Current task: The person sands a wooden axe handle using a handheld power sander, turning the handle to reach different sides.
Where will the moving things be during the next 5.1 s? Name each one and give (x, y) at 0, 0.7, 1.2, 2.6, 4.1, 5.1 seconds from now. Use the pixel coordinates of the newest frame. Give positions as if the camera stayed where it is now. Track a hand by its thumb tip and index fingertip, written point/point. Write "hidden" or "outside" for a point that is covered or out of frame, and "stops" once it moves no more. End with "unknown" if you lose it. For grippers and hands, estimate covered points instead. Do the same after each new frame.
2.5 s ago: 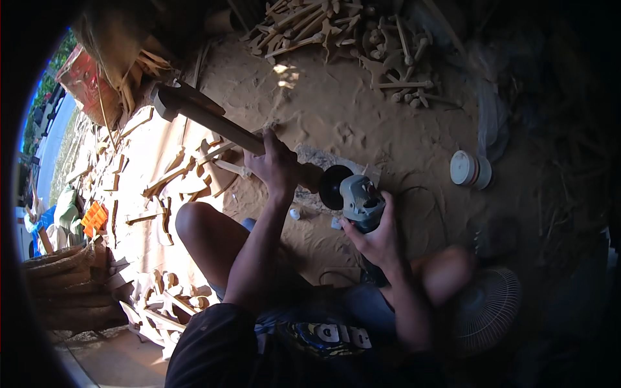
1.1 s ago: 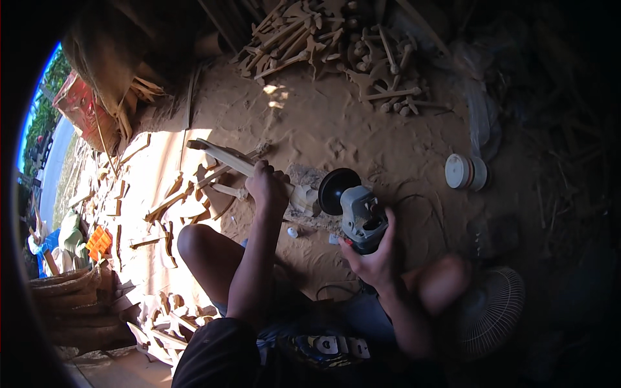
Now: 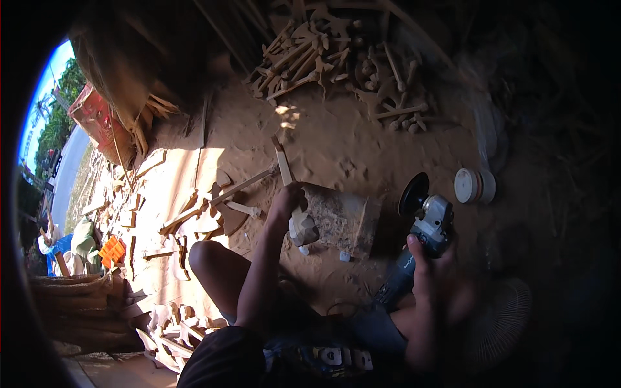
wooden axe: (289, 184) (358, 224) (342, 230) (336, 233) (336, 229) (342, 220)
handheld power sander (angle grinder): (427, 231) (450, 230) (372, 219) (361, 221) (374, 213) (412, 195)
left hand: (302, 183)/(300, 192) (336, 238)/(334, 228) (299, 235)/(308, 239) (293, 242)/(302, 252) (287, 240)/(290, 246) (296, 250)/(301, 256)
right hand: (412, 239)/(437, 222) (437, 235)/(436, 228) (359, 236)/(386, 208) (358, 234)/(375, 208) (368, 226)/(388, 204) (399, 208)/(428, 190)

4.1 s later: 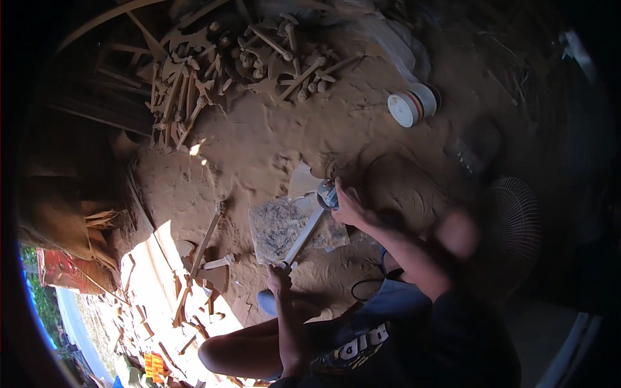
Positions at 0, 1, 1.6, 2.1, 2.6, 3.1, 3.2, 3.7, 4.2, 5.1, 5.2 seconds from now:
handheld power sander (angle grinder): (331, 195) (350, 167) (299, 256) (302, 255) (302, 254) (312, 232) (320, 218) (302, 229) (312, 181) (307, 201) (329, 186)
left hand: (275, 263)/(281, 267) (286, 270)/(294, 272) (289, 268)/(301, 274) (292, 265)/(303, 272) (301, 266)/(301, 270) (301, 265)/(299, 271) (305, 263)/(302, 269) (301, 274)/(292, 275) (288, 272)/(288, 277) (293, 275)/(292, 282) (305, 272)/(300, 276)
right hand: (333, 210)/(339, 178) (344, 188)/(363, 151) (313, 269)/(301, 235) (318, 269)/(306, 237) (315, 265)/(305, 232) (322, 248)/(317, 213) (329, 233)/(327, 198) (314, 243)/(307, 209) (315, 194)/(320, 164) (317, 212)/(317, 180) (333, 198)/(336, 168)

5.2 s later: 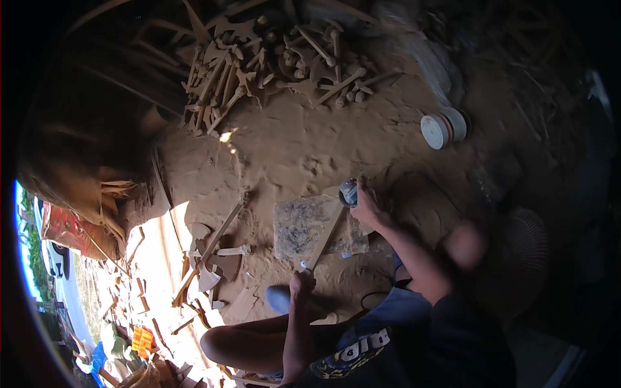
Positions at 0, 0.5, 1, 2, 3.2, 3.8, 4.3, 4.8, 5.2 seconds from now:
wooden axe: (329, 231) (330, 230) (339, 225) (323, 234) (325, 252) (326, 251) (323, 251) (326, 251) (309, 266)
handheld power sander (angle grinder): (350, 193) (371, 175) (445, 175) (450, 173) (331, 229) (326, 226) (313, 217) (340, 225) (357, 205)
left hand: (312, 274)/(306, 278) (310, 274)/(316, 278) (338, 255)/(343, 265) (351, 273)/(351, 277) (353, 277)/(355, 287) (352, 279)/(352, 287) (354, 279)/(351, 287) (337, 277)/(340, 277) (262, 240)/(266, 237)
right hand: (352, 205)/(359, 177) (361, 181)/(383, 162) (442, 166)/(437, 163) (450, 169)/(441, 165) (335, 243)/(332, 205) (327, 243)/(326, 205) (316, 232)/(317, 195) (341, 242)/(340, 204) (357, 224)/(365, 179)

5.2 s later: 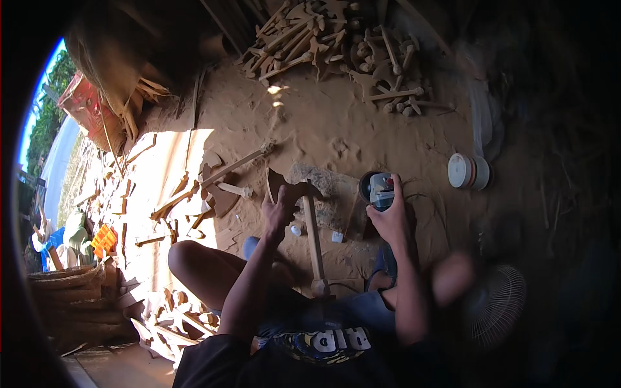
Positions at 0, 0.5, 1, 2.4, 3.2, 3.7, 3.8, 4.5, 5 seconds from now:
wooden axe: (311, 228) (274, 202) (270, 204) (271, 194) (273, 194) (288, 179) (286, 179) stops
handheld power sander (angle grinder): (380, 192) (370, 193) (341, 196) (339, 204) (342, 207) (333, 209) (328, 211) (321, 205) (318, 201)
left hand: (283, 184)/(286, 185) (312, 193)/(312, 187) (310, 194)/(307, 188) (312, 198)/(308, 190) (316, 188)/(307, 182) (302, 180)/(298, 182) (301, 180)/(297, 182) stops
right hand: (374, 208)/(397, 174) (363, 209)/(382, 175) (335, 210)/(349, 178) (334, 212)/(345, 178) (340, 220)/(350, 187) (331, 223)/(342, 188) (328, 226)/(338, 191) (317, 223)/(328, 186) (317, 221)/(325, 185)

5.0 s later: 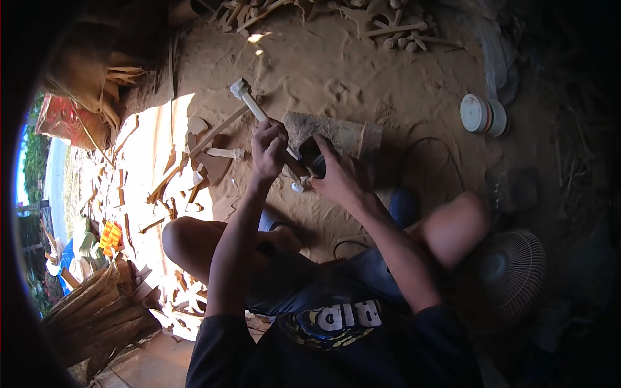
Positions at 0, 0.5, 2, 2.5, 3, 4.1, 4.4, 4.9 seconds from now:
wooden axe: (270, 133) (301, 126) (330, 150) (333, 153) (331, 153) (298, 164) stops
handheld power sander (angle grinder): (314, 158) (354, 172) (334, 167) (391, 149) (395, 146) (320, 161) stops
left hand: (285, 139)/(284, 142) (301, 141)/(293, 115) (329, 136)/(326, 133) (328, 137)/(334, 135) (291, 104)/(299, 129) (263, 122)/(266, 141) (266, 122)/(270, 141) unknown
right hand: (316, 181)/(321, 137) (352, 192)/(358, 153) (332, 187)/(344, 147) (379, 158)/(401, 130) (386, 160)/(411, 128) (322, 181)/(318, 139) (322, 179)/(318, 138) (326, 182)/(322, 141)

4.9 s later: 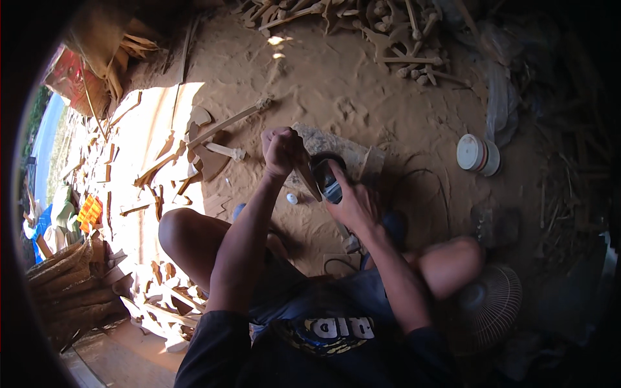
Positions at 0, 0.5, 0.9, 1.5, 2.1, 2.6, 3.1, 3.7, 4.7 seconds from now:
wooden axe: (311, 177) (312, 176) (317, 174) (329, 198) (321, 207) (326, 212) (313, 193) (308, 197) (344, 166)
handheld power sander (angle grinder): (329, 180) (331, 181) (351, 211) (442, 195) (434, 192) (438, 189) (436, 182) (432, 178) (426, 194)
right hand: (330, 200)/(333, 160) (329, 200)/(333, 160) (356, 230)/(359, 192) (426, 208)/(461, 179) (416, 206)/(453, 171) (420, 202)/(456, 169) (417, 196)/(454, 165) (414, 193)/(450, 163) (409, 208)/(448, 182)

